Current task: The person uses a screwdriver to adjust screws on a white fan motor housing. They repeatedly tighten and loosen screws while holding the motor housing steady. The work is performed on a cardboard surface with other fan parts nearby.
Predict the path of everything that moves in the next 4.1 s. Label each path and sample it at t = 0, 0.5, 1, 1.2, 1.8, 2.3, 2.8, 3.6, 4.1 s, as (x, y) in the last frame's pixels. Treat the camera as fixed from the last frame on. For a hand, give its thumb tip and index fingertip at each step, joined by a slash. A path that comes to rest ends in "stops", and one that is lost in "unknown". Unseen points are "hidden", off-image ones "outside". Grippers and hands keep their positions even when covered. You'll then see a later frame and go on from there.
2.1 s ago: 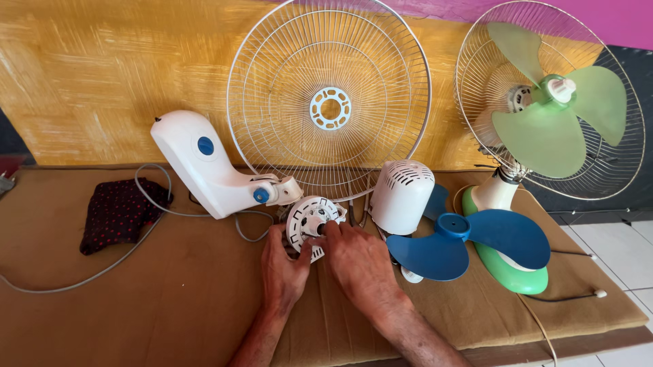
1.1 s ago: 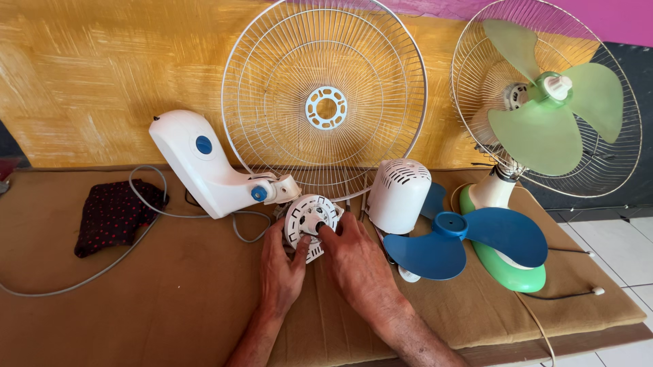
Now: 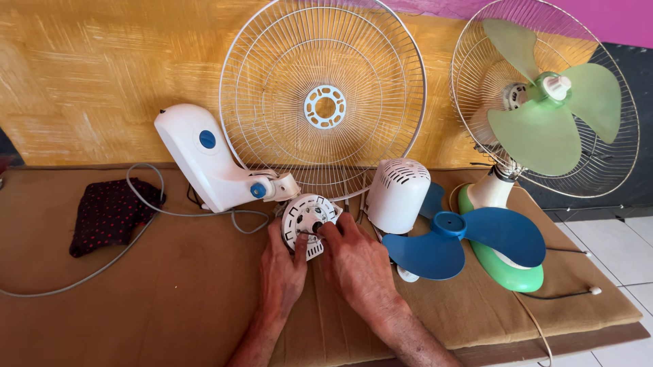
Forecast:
small screwdriver: (313, 234) (312, 235) (310, 237) (312, 236) (317, 238) (312, 235) (313, 242) (345, 252) (344, 258)
left hand: (302, 234)/(287, 220) (302, 236)/(290, 235) (302, 238)/(289, 235) (302, 237)/(289, 235) (304, 238)/(291, 236) (306, 238)/(292, 235) (296, 233)/(284, 221) stops
right hand: (325, 244)/(326, 234) (335, 256)/(322, 236) (325, 249)/(321, 240) (332, 255)/(323, 238) (335, 251)/(333, 245) (320, 246)/(327, 244) (329, 262)/(318, 242) (349, 259)/(348, 249) (344, 263)/(340, 253)

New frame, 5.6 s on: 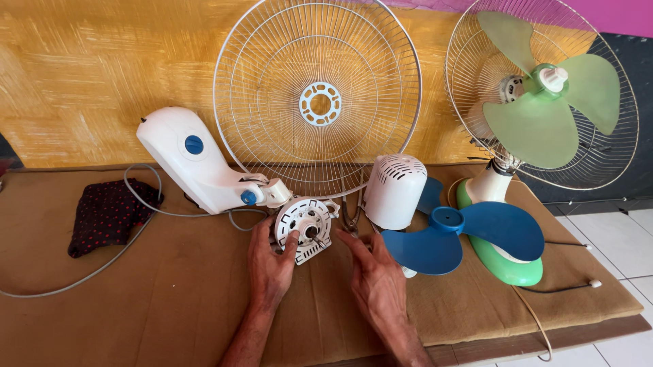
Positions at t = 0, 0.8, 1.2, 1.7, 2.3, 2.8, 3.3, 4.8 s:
white fan motor with attached mounting base: (304, 224) (302, 224) (301, 225) (299, 227) (295, 230) (294, 237) (302, 234) (298, 230)
small screwdriver: (352, 239) (322, 239) (321, 241) (325, 245) (330, 235) (325, 239) (333, 238) hidden
left hand: (295, 233)/(278, 216) (289, 233)/(281, 218) (280, 230)/(282, 216) (284, 229)/(277, 219) (277, 227)/(272, 215) (281, 241)/(275, 226) (289, 239)/(284, 218) (295, 230)/(287, 215)
right hand: (355, 251)/(341, 229) (302, 241)/(314, 224) (304, 247)/(312, 228) (323, 260)/(313, 229) (313, 240)/(324, 229) (313, 246)/(316, 236) (315, 247)/(325, 230) (320, 237)/(323, 216)

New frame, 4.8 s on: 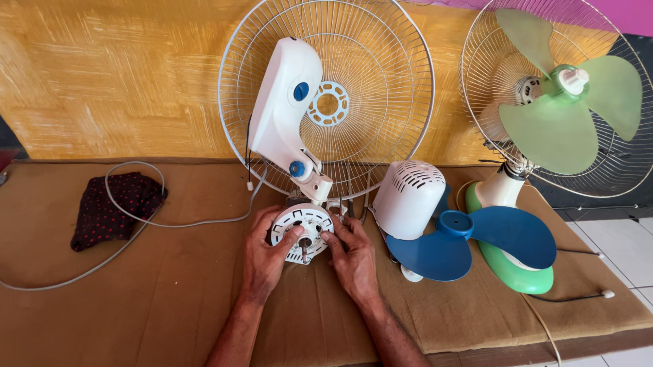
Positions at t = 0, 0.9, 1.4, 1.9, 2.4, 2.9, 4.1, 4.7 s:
left hand: (300, 229)/(292, 213) (294, 229)/(292, 205) (295, 233)/(289, 211) (292, 233)/(290, 213) (295, 236)/(291, 212) (297, 231)/(283, 211) (302, 237)/(304, 214) (304, 238)/(308, 214)
right hand: (325, 236)/(328, 215) (324, 237)/(328, 216) (327, 235)/(332, 215) (328, 236)/(332, 214) (329, 236)/(333, 214) (349, 232)/(346, 214) (328, 259)/(322, 243) (332, 256)/(326, 239)

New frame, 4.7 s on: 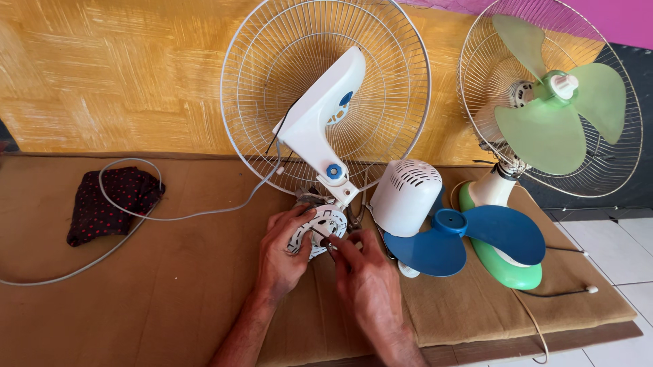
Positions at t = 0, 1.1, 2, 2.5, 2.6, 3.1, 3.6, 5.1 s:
small screwdriver: (329, 242) (330, 241) (336, 240) (339, 239) (340, 239) (336, 238) (335, 236) (356, 231)
left hand: (309, 236)/(314, 212) (309, 234)/(310, 210) (315, 234)/(301, 211) (319, 232)/(304, 214) (319, 232)/(303, 214) (315, 233)/(304, 215) (314, 233)/(301, 212) (311, 231)/(299, 223)
right hand: (338, 254)/(332, 238) (341, 258)/(333, 240) (347, 254)/(340, 238) (350, 254)/(342, 237) (350, 253)/(343, 237) (348, 254)/(340, 238) (349, 254)/(339, 237) (365, 241)/(360, 224)

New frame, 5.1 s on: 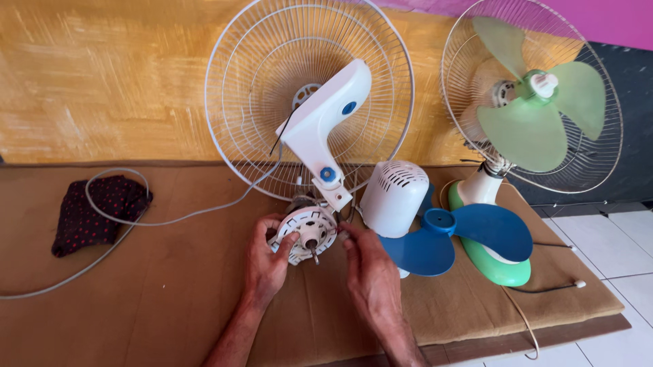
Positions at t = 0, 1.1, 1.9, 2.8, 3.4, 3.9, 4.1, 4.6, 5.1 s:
small screwdriver: (340, 232) (337, 237) (339, 233) (333, 227) (341, 251) (332, 254) stops
left hand: (296, 234)/(285, 227) (283, 224)/(283, 213) (285, 231)/(284, 214) (295, 239)/(282, 215) stops
right hand: (349, 241)/(344, 225) (320, 235)/(327, 234) (323, 234)/(327, 226) (319, 229)/(324, 213) (332, 252)/(335, 239) (325, 258)/(330, 244) stops

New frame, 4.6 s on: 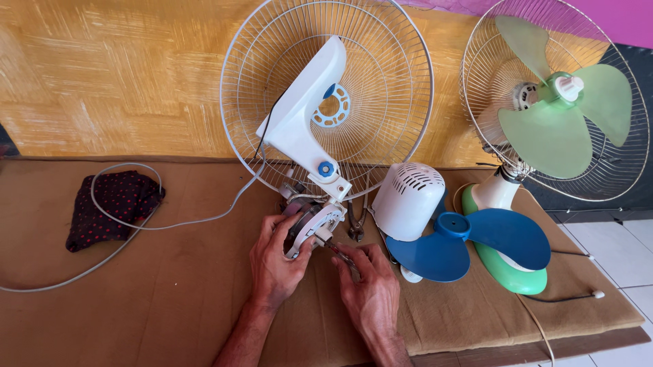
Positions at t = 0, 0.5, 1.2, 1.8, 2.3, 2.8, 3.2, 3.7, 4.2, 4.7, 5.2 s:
small screwdriver: (345, 257) (345, 258) (339, 256) (338, 254) (339, 253) (340, 255) (333, 246) (339, 251) (342, 249) (332, 250) (341, 251)

